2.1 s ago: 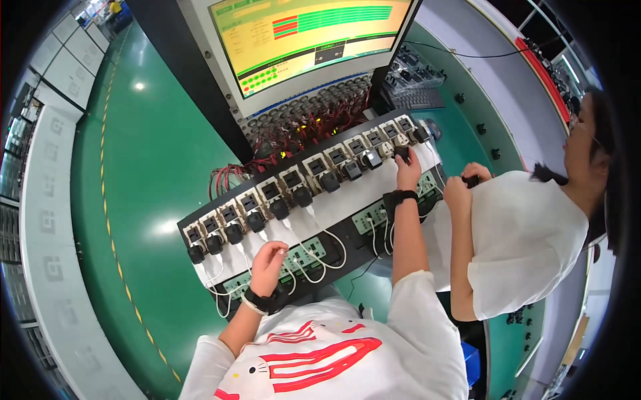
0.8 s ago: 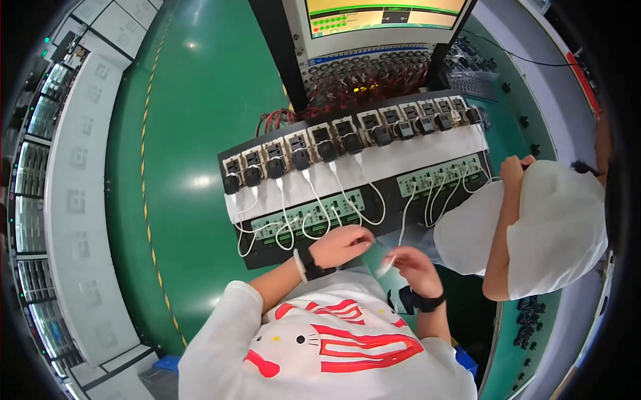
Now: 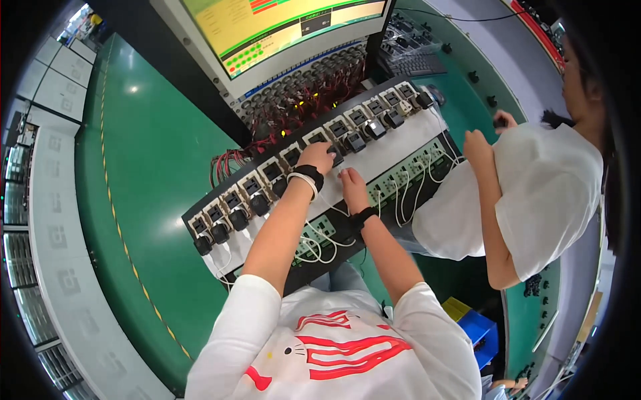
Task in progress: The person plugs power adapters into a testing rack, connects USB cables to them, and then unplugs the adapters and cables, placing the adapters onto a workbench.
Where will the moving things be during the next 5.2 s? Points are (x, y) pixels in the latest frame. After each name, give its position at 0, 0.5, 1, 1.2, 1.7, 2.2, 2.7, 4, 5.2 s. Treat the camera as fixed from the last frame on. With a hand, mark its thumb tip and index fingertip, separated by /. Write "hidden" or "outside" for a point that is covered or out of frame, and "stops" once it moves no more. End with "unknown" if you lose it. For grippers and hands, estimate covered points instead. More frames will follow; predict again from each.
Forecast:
white USB cable: (378, 203) (372, 204) (347, 221) stops
white USB cable: (397, 205) (397, 205) (393, 187) (383, 216) (414, 195) (398, 189) (402, 188) (399, 202) (362, 203)
white USB cable: (405, 205) (405, 205) (405, 205) (405, 205) (405, 205) (405, 205) (405, 205) (405, 205) (423, 190)
left hand: (334, 155)/(329, 144) (329, 156)/(327, 146) (328, 154)/(327, 142) (333, 151)/(342, 134) (347, 140)/(348, 125) (346, 147)/(343, 132) (347, 149)/(345, 135) (348, 148)/(348, 135) (366, 126)/(361, 117)
right hand: (343, 170)/(341, 177) (338, 166)/(335, 172) (382, 199)/(389, 192) (374, 254)/(371, 242) (388, 218)/(386, 219) (354, 155)/(347, 162) (350, 157)/(349, 158) (354, 156)/(357, 159) (415, 186)/(409, 190)

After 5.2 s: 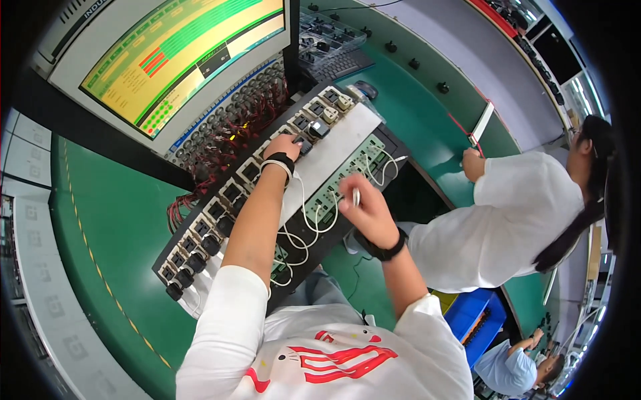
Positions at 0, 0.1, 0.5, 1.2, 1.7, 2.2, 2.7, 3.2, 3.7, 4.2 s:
white USB cable: (356, 197) (337, 178) (364, 182) (342, 188) (321, 193) (321, 193) (321, 193) (321, 193) hidden hidden
white USB cable: hidden hidden hidden hidden (346, 232) (341, 206) (368, 164) (364, 182) hidden hidden
left hand: (299, 143)/(294, 135) (300, 143)/(295, 136) (301, 145)/(295, 139) (302, 145)/(299, 138) (300, 143)/(297, 137) (317, 139)/(321, 126) (325, 133)/(319, 123) (323, 133)/(319, 123) (312, 131)/(304, 116) (267, 295)/(259, 268)
right hand: (343, 196)/(340, 202) (337, 163)/(330, 171) (318, 157)/(314, 168) (321, 158)/(323, 161) (346, 223)/(346, 213) (337, 206)/(338, 201) (338, 142)/(334, 151) (330, 141)/(328, 150) (337, 160)/(345, 149) (367, 301)/(366, 299)

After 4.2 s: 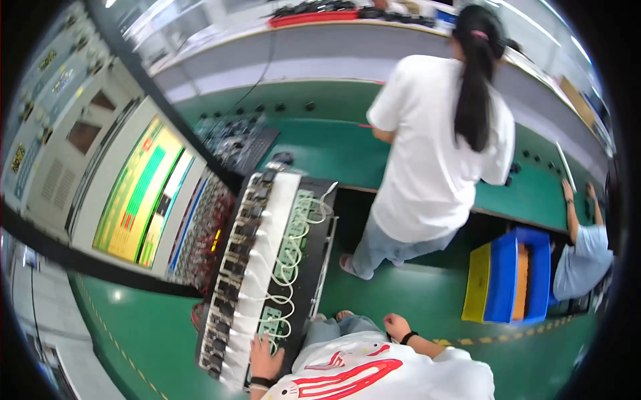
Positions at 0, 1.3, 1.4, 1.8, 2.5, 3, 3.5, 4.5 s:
left hand: (283, 349)/(267, 330) (322, 329)/(314, 311) (323, 327)/(316, 307) (325, 327)/(318, 310) (325, 327)/(320, 309) (335, 335)/(340, 331) (347, 360)/(356, 354) (344, 340)/(347, 335)
right hand: (385, 320)/(386, 319) (384, 363)/(387, 361) (380, 366)/(382, 363) (395, 378)/(398, 376) (373, 347)/(381, 352) (348, 343)/(351, 347) (353, 347)/(358, 351) (342, 361)/(355, 359)

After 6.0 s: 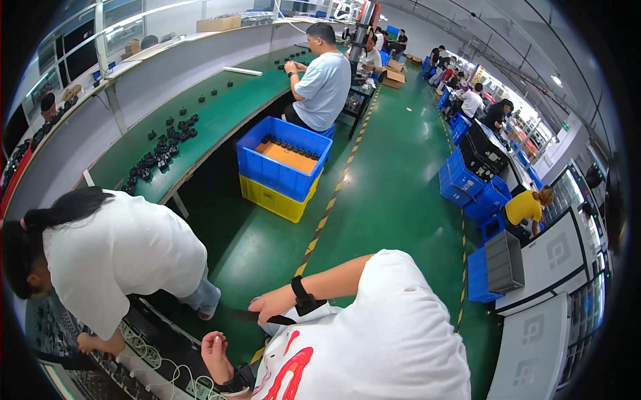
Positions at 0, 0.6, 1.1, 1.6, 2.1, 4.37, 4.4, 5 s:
left hand: (216, 338)/(215, 334) (283, 327)/(279, 329) (239, 326)/(242, 323) (235, 330)/(236, 331) (227, 344)/(228, 346) (254, 379)/(256, 378) (250, 380)/(252, 378) outside
right hand: (259, 324)/(256, 321) (226, 285)/(231, 280) (265, 337)/(265, 328) (218, 325)/(218, 318) (233, 336)/(232, 335) outside outside outside

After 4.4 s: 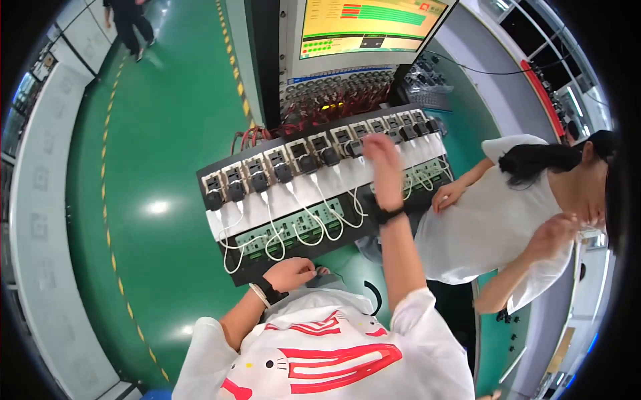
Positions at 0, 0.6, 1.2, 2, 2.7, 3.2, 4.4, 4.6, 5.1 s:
black power adapter: (330, 157) (314, 194) (288, 177) (249, 151) (339, 165) (339, 165) hidden hidden hidden
black power adapter: (306, 165) (306, 165) (306, 165) (306, 165) (309, 163) (327, 235) (318, 175) stops
black power adapter: (282, 173) (282, 173) (282, 173) (282, 173) (282, 173) (282, 173) (282, 173) (285, 175) (303, 223)
white USB cable: (355, 202) (341, 201) (365, 240) (353, 230) (344, 232) (341, 214) (340, 234) (337, 228) (340, 227)
white USB cable: (333, 210) (333, 210) (333, 210) (333, 210) (333, 210) (343, 204) (351, 226) (341, 224) (344, 218)
white USB cable: (314, 217) (314, 217) (314, 217) (314, 217) (314, 217) (314, 217) (314, 217) (314, 217) (308, 247)
left hand: (313, 275)/(310, 273) (277, 250)/(275, 224) (326, 258)/(328, 247) (259, 184)/(255, 169) (307, 179)/(314, 171) (323, 237)/(323, 226) (313, 193)/(321, 176) (277, 178)/(288, 169) (293, 234)/(298, 222)
right hand: (370, 149)/(366, 141) (321, 214)/(322, 188) (323, 260)/(326, 258) (358, 254)/(356, 256) (352, 233)/(351, 229) (330, 232)/(327, 230) (366, 222)/(360, 229) (349, 235)/(347, 238) (318, 236)/(319, 225)

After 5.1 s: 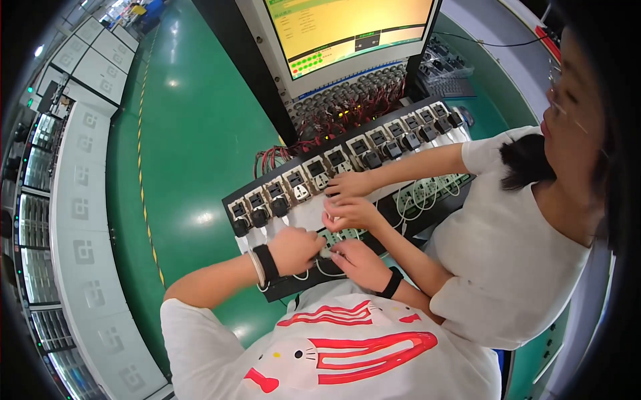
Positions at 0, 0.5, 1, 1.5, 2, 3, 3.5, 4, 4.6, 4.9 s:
black power adapter: (317, 250) (319, 263) (322, 278) (267, 214) (288, 212) (314, 208) stops
black power adapter: (279, 207) (279, 207) (279, 207) (279, 207) (279, 207) hidden hidden (239, 227) (346, 201) (344, 201)
white USB cable: (359, 245) (360, 245) (398, 240) stops
white USB cable: (348, 250) (347, 248) (345, 244) (363, 245) (345, 257) (339, 256) stops
white USB cable: (325, 270) (321, 252) (324, 250) (347, 261) (335, 273) (329, 258) stops
white USB cable: (315, 248) (315, 248) (315, 248) (315, 248) (315, 248) (295, 262) (284, 279) (339, 282) (342, 272) (336, 277)
left hand: (310, 259)/(314, 247) (320, 288)/(315, 273) (322, 284)/(317, 271) (266, 244)/(268, 223) (326, 207)/(334, 197) (310, 279)/(307, 269) (300, 301)/(297, 290) (242, 234)/(231, 228) (330, 206)/(344, 194) (257, 226)/(269, 220)
right hand: (333, 260)/(336, 247) (323, 279)/(323, 278) (325, 277)/(323, 278) (376, 248)/(370, 254) (364, 232)/(354, 235) (314, 274)/(312, 275) (306, 296)/(304, 296) (372, 241)/(367, 249) (352, 247)/(345, 251) (349, 246)/(356, 225)

